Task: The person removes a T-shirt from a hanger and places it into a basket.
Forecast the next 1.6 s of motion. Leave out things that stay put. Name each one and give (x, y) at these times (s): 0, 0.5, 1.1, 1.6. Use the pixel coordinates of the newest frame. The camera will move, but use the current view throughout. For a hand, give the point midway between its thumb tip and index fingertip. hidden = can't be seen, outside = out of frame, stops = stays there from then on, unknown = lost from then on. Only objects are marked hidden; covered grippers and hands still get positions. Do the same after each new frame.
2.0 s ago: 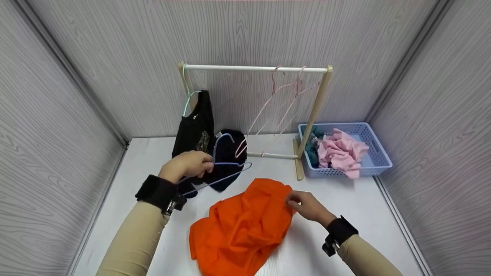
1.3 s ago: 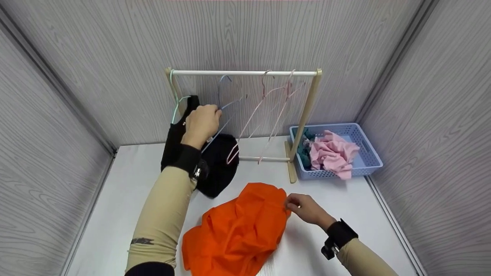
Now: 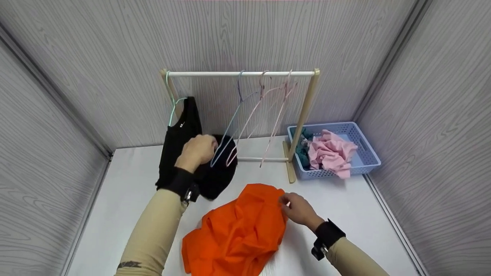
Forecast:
orange T-shirt: (236, 231) (236, 232) (250, 231) (271, 226)
left hand: (210, 144) (203, 197) (206, 205) (206, 204)
right hand: (277, 201) (231, 224) (253, 221) (276, 207)

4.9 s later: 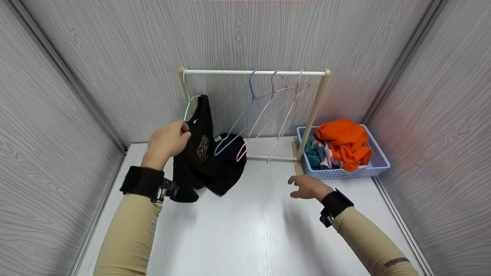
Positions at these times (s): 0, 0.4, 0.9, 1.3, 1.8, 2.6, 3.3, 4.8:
black T-shirt: (204, 156) (203, 154) (204, 154) (202, 148) (204, 156) (209, 175) (227, 183) (246, 186)
mint green hanger: (189, 104) (189, 104) (190, 104) (188, 96) (194, 122) (197, 165) (225, 168) (239, 167)
left hand: (187, 129) (181, 128) (182, 121) (174, 115) (164, 137) (161, 172) (191, 168) (220, 165)
right hand: (287, 186) (286, 194) (284, 199) (284, 202) (284, 204) (283, 195) (266, 175) (295, 179)

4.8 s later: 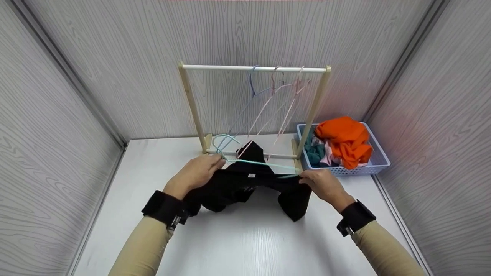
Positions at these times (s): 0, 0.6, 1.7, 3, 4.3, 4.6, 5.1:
black T-shirt: (245, 182) (244, 182) (241, 201) stops
mint green hanger: (238, 164) (248, 160) (225, 157) (159, 130) (221, 108) (220, 108) (217, 105)
left hand: (219, 162) (232, 158) (216, 149) (153, 122) (212, 100) (203, 106) (165, 141)
right hand: (295, 176) (279, 174) (270, 196) (284, 202) (289, 207) (285, 207) (267, 191)

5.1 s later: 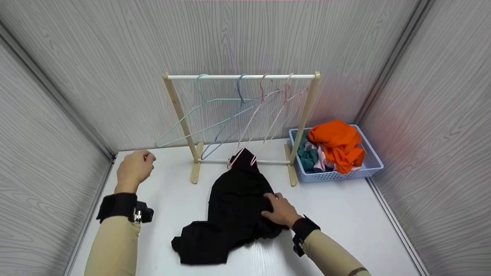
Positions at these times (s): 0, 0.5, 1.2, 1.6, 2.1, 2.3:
black T-shirt: (237, 210) (237, 212) (258, 220) (257, 220) (263, 227) (271, 220)
left hand: (152, 154) (179, 195) (187, 198) (193, 200) (196, 198) (197, 197)
right hand: (261, 200) (237, 219) (263, 208) (252, 220) (265, 220) (271, 209)

